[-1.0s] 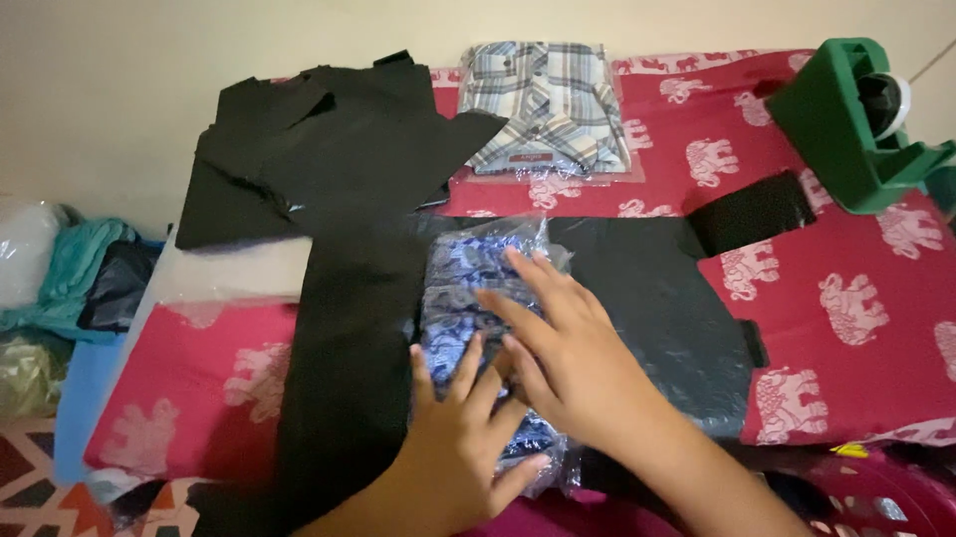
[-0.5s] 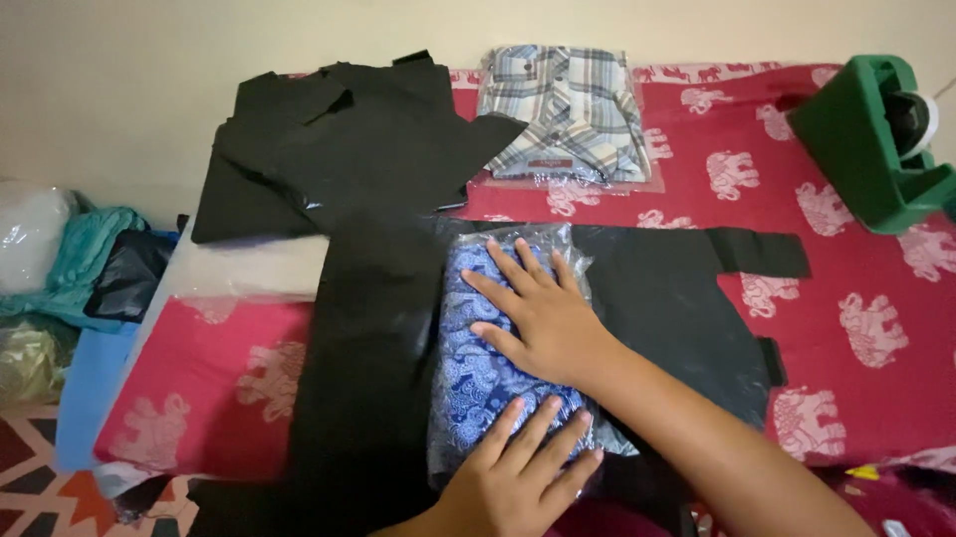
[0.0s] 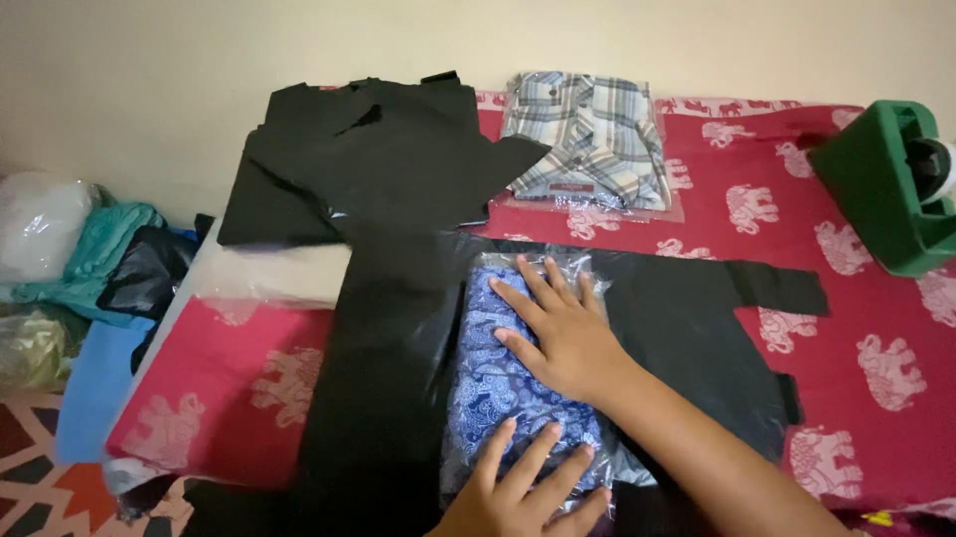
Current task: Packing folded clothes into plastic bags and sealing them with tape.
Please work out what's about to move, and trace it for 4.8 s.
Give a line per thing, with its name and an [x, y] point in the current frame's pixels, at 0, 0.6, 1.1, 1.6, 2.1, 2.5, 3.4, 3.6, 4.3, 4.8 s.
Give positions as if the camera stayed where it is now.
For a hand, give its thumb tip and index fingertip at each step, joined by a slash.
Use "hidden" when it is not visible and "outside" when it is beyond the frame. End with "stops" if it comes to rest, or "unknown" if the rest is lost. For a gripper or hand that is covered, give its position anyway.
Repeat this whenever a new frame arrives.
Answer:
black plastic carrier bag: [615, 373] [615, 373] [615, 373] [615, 373] [615, 373] [615, 373] [615, 373] [615, 373] [618, 382] [618, 352]
left hand: [598, 495]/[608, 482] [592, 487]/[594, 482] [593, 486]/[592, 484] [588, 487]/[591, 487] [590, 483]/[590, 483] [586, 489]/[589, 485] [587, 517]/[599, 493] [476, 488]/[484, 453] [361, 342]/[364, 317] [363, 300]/[367, 276]
right hand: [502, 335]/[497, 283] [500, 336]/[496, 283] [502, 335]/[498, 283] [504, 335]/[499, 283] [505, 333]/[498, 283] [506, 334]/[500, 284] [513, 329]/[503, 283] [575, 298]/[565, 236] [689, 374]/[716, 334] [683, 319]/[708, 286]

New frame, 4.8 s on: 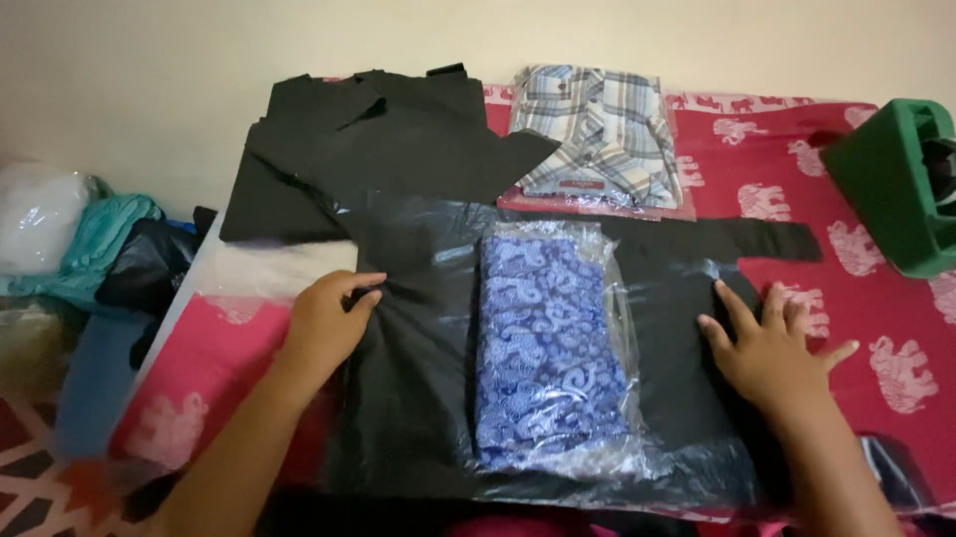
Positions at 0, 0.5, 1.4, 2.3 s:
blue patterned garment in clear wrap: [553, 349] [554, 346] [589, 353] [595, 344]
black plastic carrier bag: [635, 355] [644, 349] [653, 365] [662, 359]
left hand: [374, 300]/[379, 275] [378, 360]/[386, 323] [548, 335]/[566, 301] [538, 329]/[554, 285]
right hand: [703, 321]/[728, 287] [545, 429]/[540, 345] [593, 440]/[609, 363] [558, 504]/[557, 482]

